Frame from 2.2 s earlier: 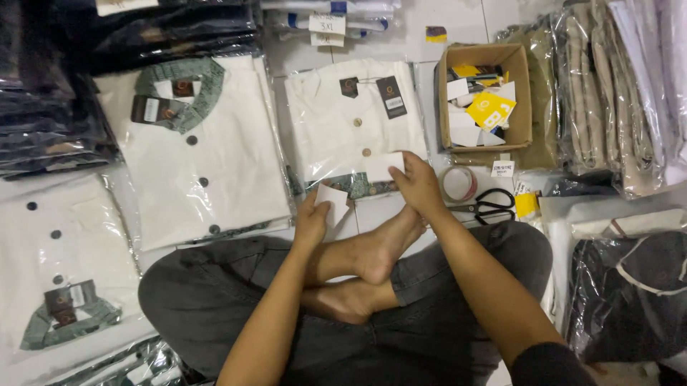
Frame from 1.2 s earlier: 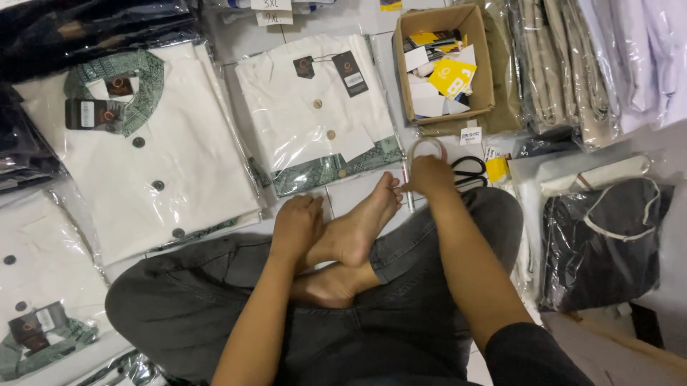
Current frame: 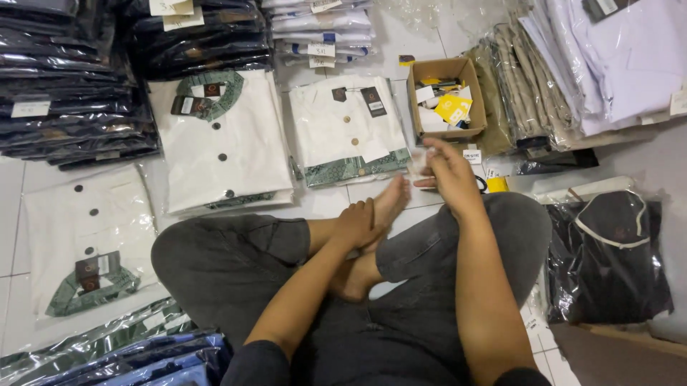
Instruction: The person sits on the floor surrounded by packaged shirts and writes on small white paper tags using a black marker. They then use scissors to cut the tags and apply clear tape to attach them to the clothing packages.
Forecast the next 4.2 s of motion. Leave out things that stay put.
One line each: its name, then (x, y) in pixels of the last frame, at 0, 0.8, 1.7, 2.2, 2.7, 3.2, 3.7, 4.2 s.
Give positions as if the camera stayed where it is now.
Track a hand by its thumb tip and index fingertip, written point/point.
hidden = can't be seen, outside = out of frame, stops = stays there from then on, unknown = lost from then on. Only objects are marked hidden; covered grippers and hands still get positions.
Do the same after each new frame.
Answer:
white paper tag with handwriting: (374, 150) (374, 150) (374, 150) (374, 150) (374, 150) (374, 150) (352, 165) (350, 167)
white marker with black cap: (421, 161) (381, 195) (342, 143) (348, 149) (381, 139) (367, 142) (361, 151) (367, 149)
left hand: (383, 227)/(368, 204) (334, 199)/(368, 200) (337, 146)/(333, 140) (343, 159)/(342, 151) (324, 146)/(325, 142) (343, 168)/(344, 159) (347, 169)/(342, 156) (338, 167)/(333, 156)
right hand: (431, 157)/(424, 143) (364, 191)/(368, 206) (350, 149)/(345, 156) (353, 155)/(351, 159) (372, 154)/(385, 151) (365, 152)/(372, 150) (360, 171)/(365, 158) (355, 166)/(370, 166)

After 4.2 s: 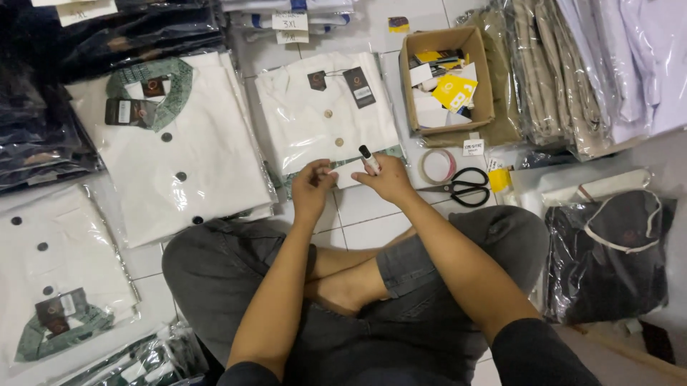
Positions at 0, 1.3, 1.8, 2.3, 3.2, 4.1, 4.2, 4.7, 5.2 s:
white paper tag with handwriting: (350, 174) (386, 144) (352, 172) (345, 179) stops
white marker with black cap: (370, 162) (417, 146) (369, 154) (399, 140) (378, 160) (385, 153) (387, 153) (383, 150) (373, 157)
small bagged white shirt with green band and tan buttons: (331, 120) (332, 118) (332, 143) stops
left hand: (337, 176)/(330, 164) (316, 162)/(313, 163) (302, 183)/(297, 181) (311, 201)/(294, 196) (337, 187)/(349, 158) (339, 176)/(351, 155) (339, 174)/(351, 155) (340, 187)/(349, 154) (334, 189)/(347, 155)
right hand: (356, 176)/(373, 177) (393, 149)/(409, 146) (357, 173)/(372, 162) (380, 132)/(387, 131) (351, 176)/(351, 167) (354, 167)/(353, 163) (359, 167)/(357, 162) (355, 164)/(355, 159) (345, 167)/(349, 167)

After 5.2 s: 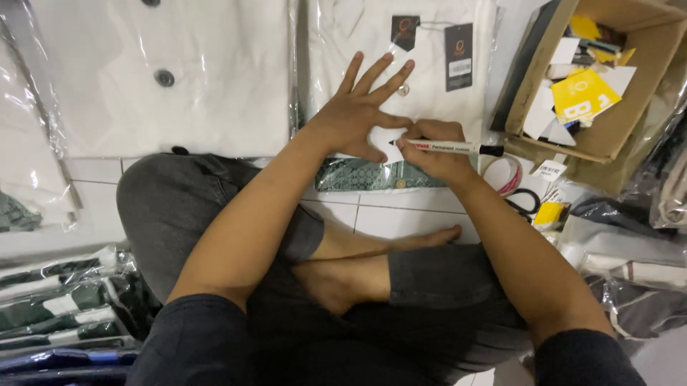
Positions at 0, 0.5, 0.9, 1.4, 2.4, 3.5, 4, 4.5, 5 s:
white marker with black cap: (447, 147) (437, 145) (435, 148) (443, 142) (431, 138) (441, 138) (438, 140) (454, 134) (439, 139)

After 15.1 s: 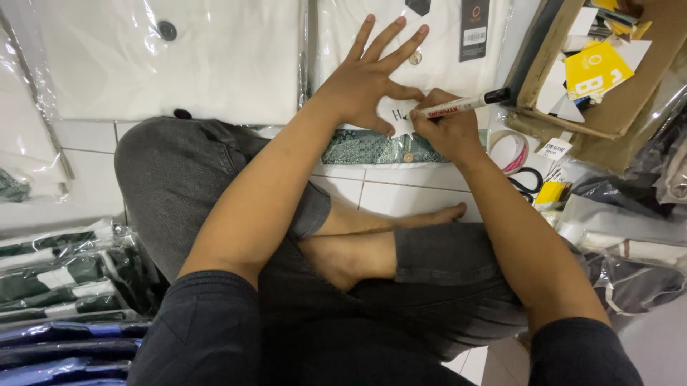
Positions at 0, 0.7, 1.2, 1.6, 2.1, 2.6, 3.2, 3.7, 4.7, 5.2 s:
white paper tag with handwriting: (398, 115) (398, 115) (398, 115) (411, 117) hidden hidden hidden hidden (573, 201) (573, 201)
white marker with black cap: (457, 106) (522, 93) (499, 158) (473, 155) (580, 193) (653, 143) (573, 78) (583, 80) (450, 142) (652, 314)
small bagged white shirt with green band and tan buttons: (406, 63) (406, 63) (406, 63) (406, 63) (406, 63) (406, 63) (413, 33) outside outside outside
blank white paper tag: hidden hidden hidden hidden hidden hidden hidden hidden (420, 130) (436, 140)
left hand: (385, 137)/(421, 96) (384, 133)/(426, 97) (409, 135)/(417, 94) (417, 142)/(412, 126) (429, 137)/(429, 129) (429, 140)/(431, 125) (410, 141)/(459, 145) (417, 91)/(450, 88) (379, 167)/(397, 124) (401, 185)/(413, 135)
right hand: (415, 118)/(419, 119) (470, 93)/(471, 93) (486, 137)/(505, 135) (453, 149)/(476, 137) (592, 205)/(593, 189) (652, 141)/(669, 134) (583, 89)/(591, 67) (598, 84)/(596, 67) (437, 139)/(453, 124) (654, 289)/(624, 266)

